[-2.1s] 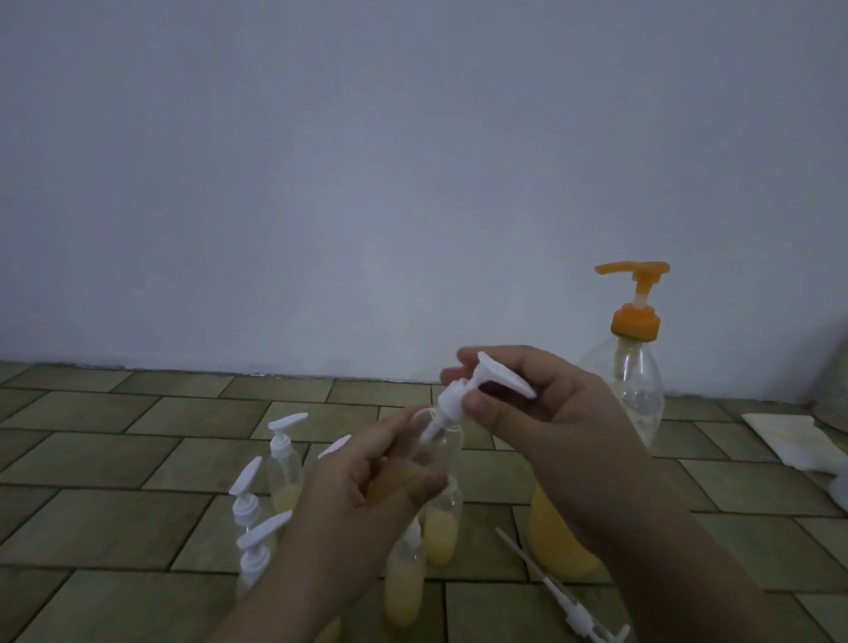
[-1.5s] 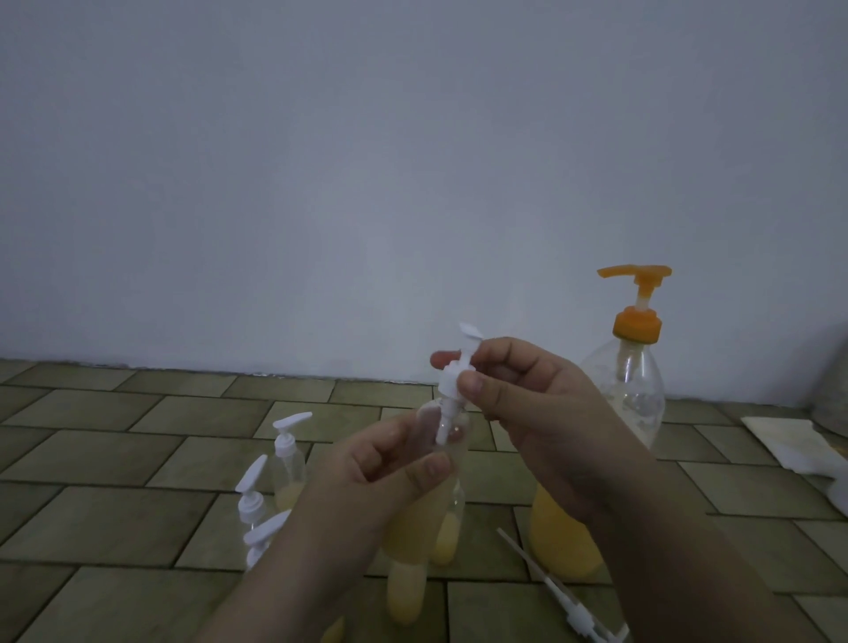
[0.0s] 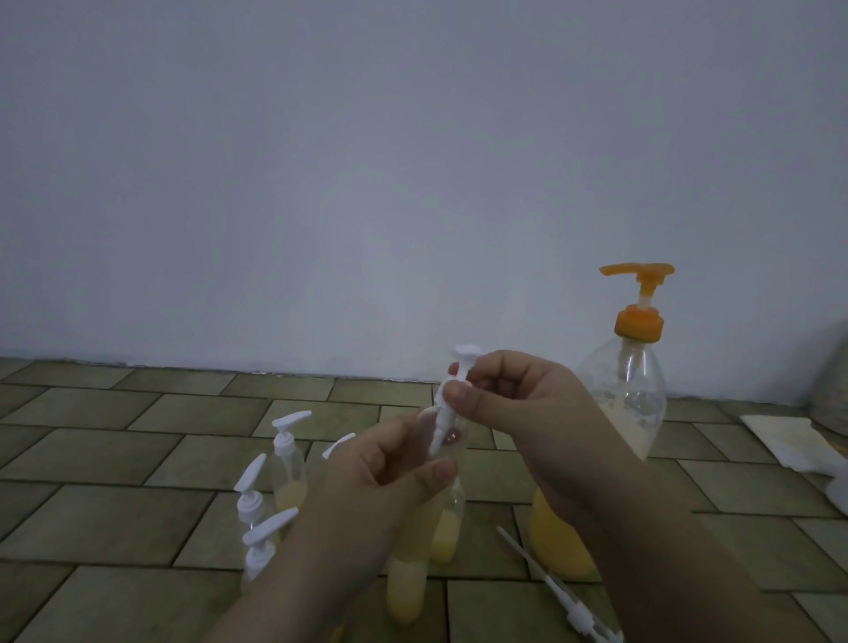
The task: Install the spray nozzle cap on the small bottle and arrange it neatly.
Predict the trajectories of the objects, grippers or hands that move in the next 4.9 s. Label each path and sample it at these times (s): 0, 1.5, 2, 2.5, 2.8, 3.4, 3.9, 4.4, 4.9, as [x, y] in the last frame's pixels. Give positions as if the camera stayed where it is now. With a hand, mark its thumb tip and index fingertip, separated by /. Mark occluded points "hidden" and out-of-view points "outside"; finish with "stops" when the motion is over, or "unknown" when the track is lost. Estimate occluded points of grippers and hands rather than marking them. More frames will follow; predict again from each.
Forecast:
small clear bottle: [424, 477] [397, 415] [385, 460] [377, 482] [370, 499] stops
small clear bottle: hidden [416, 481] [416, 481] [416, 481] [416, 481] [417, 493] [407, 416] [376, 402] [426, 427]
white pump cap: [457, 382] [404, 351] [398, 401] [396, 427] [364, 429] stops
white pump cap: [575, 610] [575, 610] [575, 610] [579, 611] [574, 609] [569, 613] [588, 493] [557, 359] [473, 389]
left hand: [457, 466]/[461, 419] [418, 397]/[398, 375] [401, 450]/[389, 420] [390, 461]/[391, 444] [387, 455]/[389, 420] [423, 489]/[414, 458] [409, 399]/[394, 384] [400, 403]/[394, 371] [462, 430]/[448, 377]
right hand: [445, 391]/[447, 386] [632, 579]/[632, 537] [571, 623]/[567, 621] outside/[560, 626] outside/[571, 639] [539, 611]/[554, 599] [582, 509]/[580, 478] [560, 361]/[545, 330] [474, 324]/[461, 369]

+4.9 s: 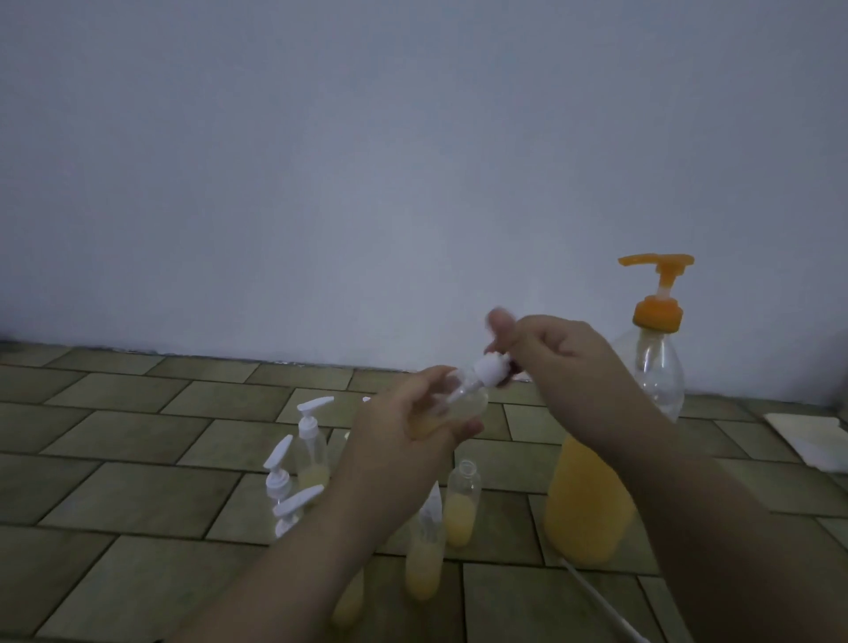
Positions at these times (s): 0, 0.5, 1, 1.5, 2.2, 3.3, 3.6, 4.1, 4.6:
small clear bottle: [447, 408] [448, 416] [448, 445] [441, 446] [449, 372] [430, 476] [414, 487] stops
small clear bottle: [461, 505] [461, 505] [461, 505] [461, 505] [461, 505] [461, 505] [461, 505] [462, 505] [477, 483]
white pump cap: [493, 369] [489, 357] [489, 354] [482, 353] [494, 323] [448, 430] hidden hidden hidden
white pump cap: [619, 619] [619, 619] [619, 619] [619, 619] [619, 619] outside outside [594, 624] [639, 588]
left hand: [480, 413]/[467, 362] [483, 420]/[473, 381] [479, 420]/[482, 393] [473, 408]/[478, 405] [484, 377]/[477, 344] [449, 463]/[441, 447] [432, 433]/[444, 436] [485, 506]/[494, 456] [493, 478]/[494, 446]
right hand: [495, 309]/[481, 355] [482, 372]/[478, 366] [487, 375]/[468, 349] [477, 372]/[465, 351] [463, 335]/[470, 310] outside/[586, 628] outside outside/[575, 624] [591, 589]/[623, 561]

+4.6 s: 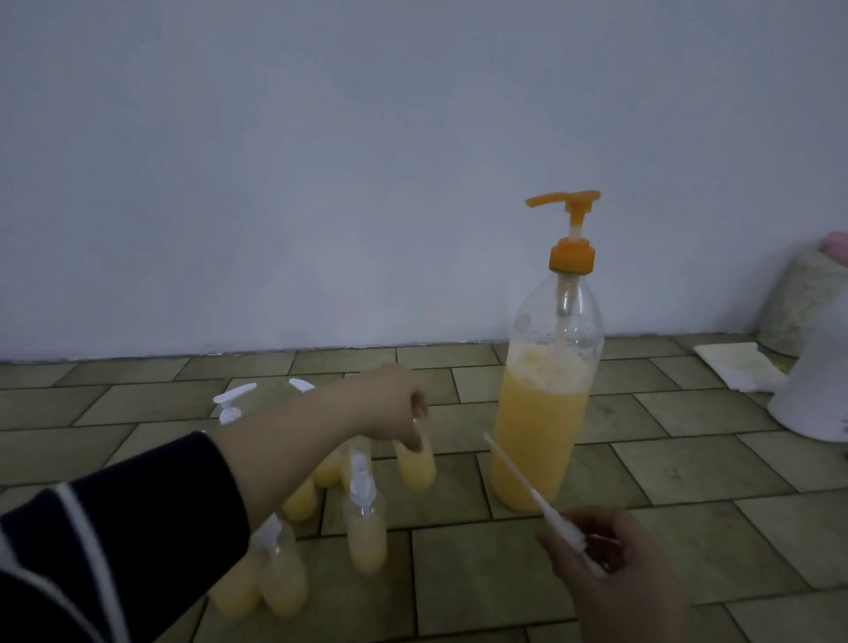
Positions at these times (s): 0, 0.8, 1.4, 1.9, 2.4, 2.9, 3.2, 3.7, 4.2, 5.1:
small clear bottle: [326, 471] [326, 471] [326, 471] [326, 471] [326, 471] [326, 471] [326, 471] [326, 471] [326, 471] [322, 452]
small clear bottle: [415, 451] [352, 372] [363, 401] [371, 410] [369, 417] [386, 413] [429, 382] [431, 494] [437, 502] [437, 502]
small clear bottle: [229, 452] [229, 452] [229, 452] [229, 452] [229, 452] [229, 452] [229, 452] [229, 452] [229, 452] [251, 430]
white pump cap: [566, 530] [516, 273] [373, 290] [387, 304] [392, 312] [404, 318] [428, 283] [435, 439] [443, 460] [443, 460]
left hand: [428, 444]/[431, 411] [390, 371]/[371, 314] [394, 370]/[387, 320] [406, 380]/[399, 339] [406, 384]/[407, 344] [419, 376]/[418, 347] [375, 353]/[363, 289] [206, 430]/[218, 400] [58, 368]/[88, 361] [260, 448]/[274, 416]
right hand: [528, 537]/[554, 505] [506, 285]/[494, 251] [381, 304]/[374, 274] [387, 308]/[382, 307] [377, 344]/[384, 319] [395, 331]/[391, 307] [420, 308]/[436, 248] [415, 453]/[421, 415] [402, 335]/[396, 318] [326, 431]/[297, 427]

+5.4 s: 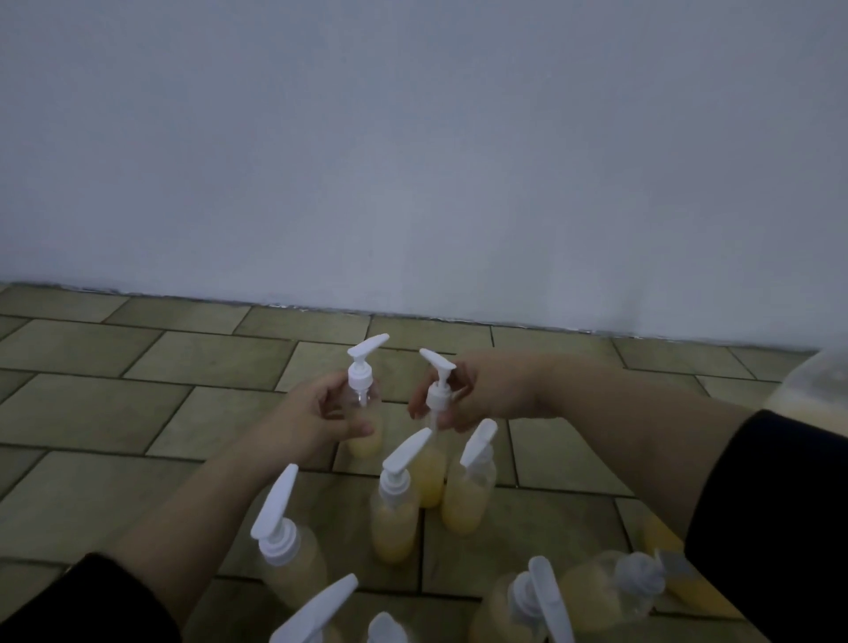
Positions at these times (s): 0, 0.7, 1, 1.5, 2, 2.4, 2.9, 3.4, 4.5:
small clear bottle: [428, 464] [428, 405] [440, 410] stops
small clear bottle: [468, 493] [468, 493] [468, 493] [468, 493] [467, 496] [491, 433] [481, 416] stops
small clear bottle: [596, 593] [596, 593] [596, 593] [596, 593] [597, 593] [555, 473] [532, 414] stops
small clear bottle: [363, 422] [375, 404] stops
small clear bottle: [294, 570] [294, 570] [294, 570] [294, 570] [294, 570] [294, 570] [294, 570] [294, 570] [311, 544]
white pump cap: [440, 381] [432, 351] stops
white pump cap: [649, 570] [649, 570] [649, 570] [649, 570] [626, 530] [578, 416] [553, 359] stops
left hand: [369, 431]/[379, 391] [385, 413]/[391, 373] [351, 421]/[359, 362] [526, 489]/[516, 379] [484, 487]/[507, 452] [506, 401]/[523, 378] [495, 376]/[507, 356] [518, 362]/[534, 316] [303, 590]/[326, 546]
right hand: [435, 424]/[407, 414] [424, 385]/[408, 365] [478, 361]/[452, 318] outside/[687, 467] [584, 623]/[591, 557] [546, 471]/[551, 432] [523, 418]/[532, 383] [554, 462]/[570, 392] [415, 565]/[387, 488]

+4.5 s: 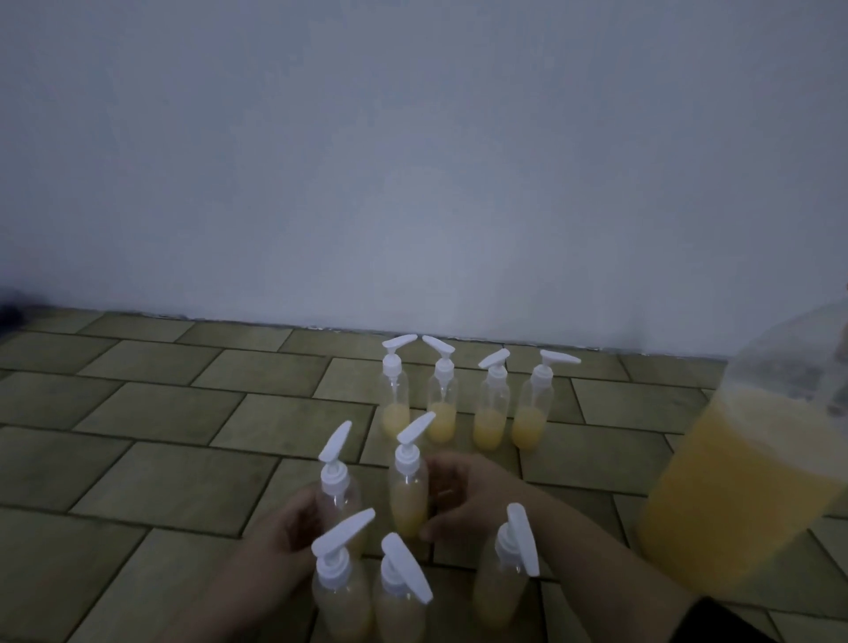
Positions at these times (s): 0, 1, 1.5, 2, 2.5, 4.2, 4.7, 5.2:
small clear bottle: [409, 499] [440, 450] stops
small clear bottle: [341, 510] [388, 451] [396, 456] stops
small clear bottle: [343, 603] [343, 603] [343, 603] [348, 592] [439, 508] [511, 471] stops
small clear bottle: [400, 613] [400, 613] [400, 613] [400, 613] [400, 613] [400, 613] [400, 613] [360, 642]
small clear bottle: [501, 583] [501, 583] [501, 583] [502, 584] [551, 518] [552, 479] stops
left hand: [333, 549]/[353, 510] [388, 483]/[386, 430] outside/[297, 592] [351, 630]/[351, 542] [446, 537]/[444, 487] [470, 523]/[485, 448] unknown
right hand: [425, 532]/[403, 470] [443, 481]/[448, 424] outside/[508, 558] [479, 601]/[495, 534] [533, 524]/[548, 479] [552, 538]/[567, 487] unknown

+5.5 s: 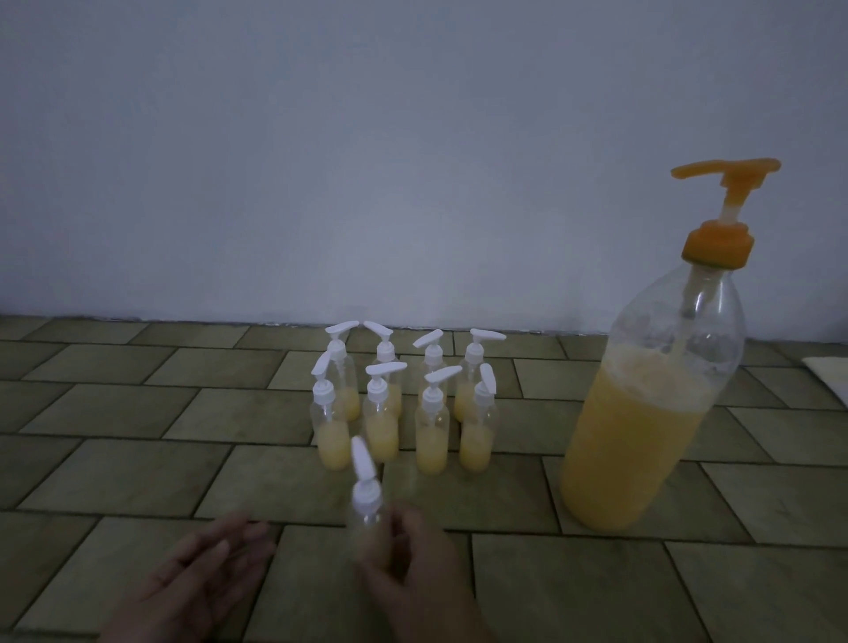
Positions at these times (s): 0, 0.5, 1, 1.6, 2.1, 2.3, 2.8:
small clear bottle: [371, 536] [397, 511] [416, 502] hidden hidden hidden hidden
large bottle with orange pump: [653, 387] [653, 387] [653, 387] [644, 380] [594, 350] [582, 342] [576, 337]
left hand: [227, 593]/[253, 539] [299, 622]/[309, 540] [639, 427]/[597, 343] [695, 407]/[625, 290] [638, 373]/[580, 279] [626, 364]/[566, 278] [615, 366]/[556, 281]
right hand: [346, 558]/[362, 499] [394, 536]/[414, 465] [633, 529]/[723, 469] [570, 473]/[640, 410] [534, 439]/[601, 382] [529, 430]/[591, 376] [525, 437]/[581, 383]

